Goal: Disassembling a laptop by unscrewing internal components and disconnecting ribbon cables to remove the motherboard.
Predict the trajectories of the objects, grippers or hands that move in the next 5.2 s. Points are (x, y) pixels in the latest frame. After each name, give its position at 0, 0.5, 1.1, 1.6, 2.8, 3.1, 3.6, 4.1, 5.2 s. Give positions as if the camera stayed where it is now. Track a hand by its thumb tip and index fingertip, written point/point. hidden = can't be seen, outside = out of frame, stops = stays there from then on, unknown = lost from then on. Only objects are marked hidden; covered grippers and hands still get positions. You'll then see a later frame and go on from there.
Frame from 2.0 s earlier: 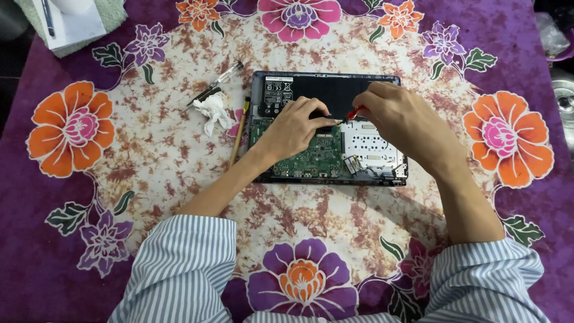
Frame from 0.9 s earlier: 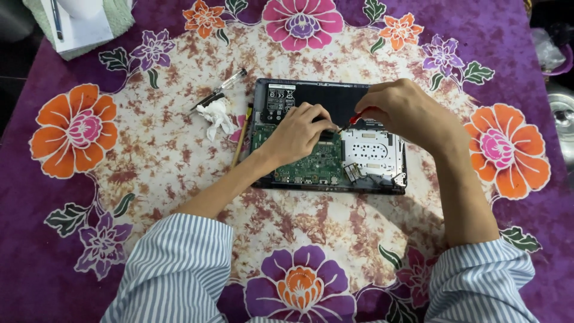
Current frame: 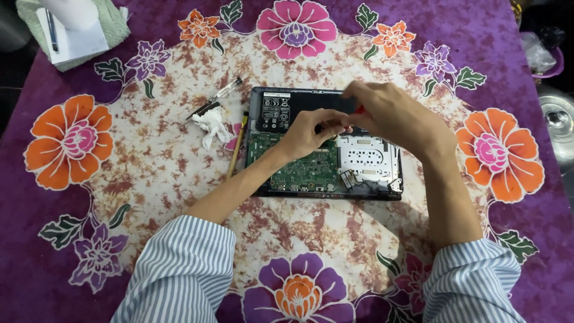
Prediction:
small red-handled screwdriver: (359, 111) (354, 116) (352, 120) (353, 117) (353, 121) (352, 126) (348, 121) (347, 119) (347, 108)
left hand: (345, 128)/(352, 119) (350, 131)/(354, 123) (351, 131)/(354, 130) (350, 132)/(352, 127) (352, 137)/(354, 130) (348, 138)/(349, 134) (347, 129)/(351, 130) (348, 129)/(350, 125) (344, 126)/(344, 124)
right hand: (349, 122)/(349, 115) (351, 122)/(347, 121) (355, 125)/(348, 126) (352, 125)/(350, 124) (352, 126)/(351, 128) (353, 132)/(348, 135) (350, 125)/(343, 126) (349, 120)/(344, 122) (343, 118)/(344, 119)

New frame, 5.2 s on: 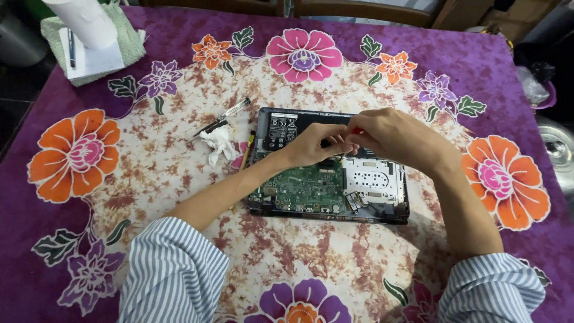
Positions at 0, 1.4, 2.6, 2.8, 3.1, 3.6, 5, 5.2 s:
left hand: (355, 149)/(354, 147) (355, 149)/(358, 147) (357, 155)/(358, 148) (355, 148)/(358, 148) (355, 152)/(357, 148) (355, 156)/(354, 150) (353, 156)/(360, 142) (352, 155)/(362, 136)
right hand: (354, 141)/(355, 142) (364, 144)/(357, 144) (356, 146)/(356, 145) (361, 146)/(357, 145) (359, 146)/(356, 148) (359, 150)/(357, 152) (371, 131)/(377, 133) (372, 131)/(375, 133)

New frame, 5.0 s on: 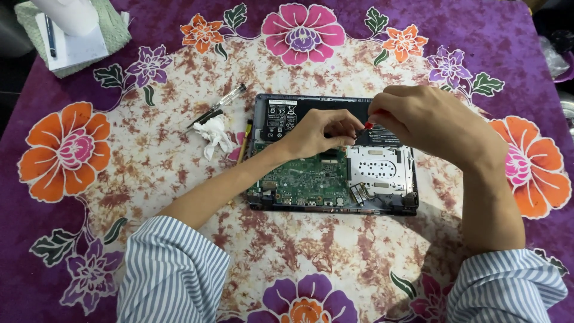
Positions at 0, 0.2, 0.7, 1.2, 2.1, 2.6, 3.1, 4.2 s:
small red-handled screwdriver: (370, 125) (371, 123) (360, 128) (351, 127) (340, 135) (346, 104) (293, 135) (306, 144)
left hand: (355, 145)/(363, 129) (354, 144)/(365, 122) (353, 132)/(358, 104) (337, 108)/(351, 98) (306, 144)/(313, 138) (286, 148)/(294, 138) (281, 148)/(285, 145) (284, 149)/(287, 144)
right hand: (374, 118)/(381, 120) (376, 117)/(379, 119) (362, 124)/(370, 126) (351, 124)/(354, 119) (340, 132)/(343, 129) (340, 109)/(346, 102) (292, 133)/(292, 127) (304, 147)/(302, 145)

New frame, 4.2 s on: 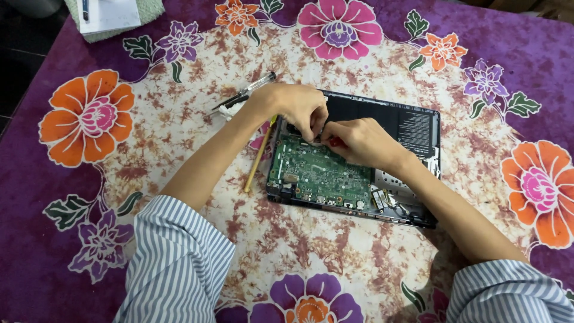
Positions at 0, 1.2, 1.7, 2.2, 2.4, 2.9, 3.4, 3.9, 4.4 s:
left hand: (310, 143)/(313, 139) (309, 145)/(311, 139) (309, 145)/(311, 139) (309, 146)/(312, 138) (308, 147)/(310, 139) (308, 145)/(313, 138) (309, 145)/(314, 138) (311, 143)/(314, 137) (320, 143)/(321, 130)
right hand: (331, 144)/(330, 142) (331, 145)/(333, 142) (331, 146)/(333, 142) (331, 145)/(331, 140) (330, 146)/(330, 141) (330, 146)/(332, 141) (329, 146)/(332, 142) (332, 147)/(335, 142) (340, 141)/(344, 131)

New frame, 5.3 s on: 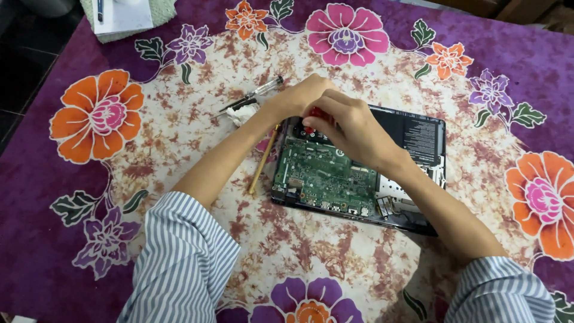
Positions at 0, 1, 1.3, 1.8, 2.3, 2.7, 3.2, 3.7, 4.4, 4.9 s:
left hand: (333, 106)/(324, 114) (338, 119)/(323, 112) (344, 111)/(327, 110) (338, 120)/(322, 112) (301, 131)/(318, 122) (303, 135)/(302, 114) (301, 131)/(313, 127) (301, 136)/(290, 111) (303, 133)/(308, 127) (302, 134)/(309, 125)
right hand: (305, 119)/(307, 116) (303, 123)/(303, 119) (302, 121)/(303, 119) (301, 127)/(302, 122) (305, 127)/(294, 120) (304, 118)/(300, 107) (308, 114)/(302, 107) (305, 117)/(295, 115) (304, 119)/(303, 110) (306, 117)/(302, 113)

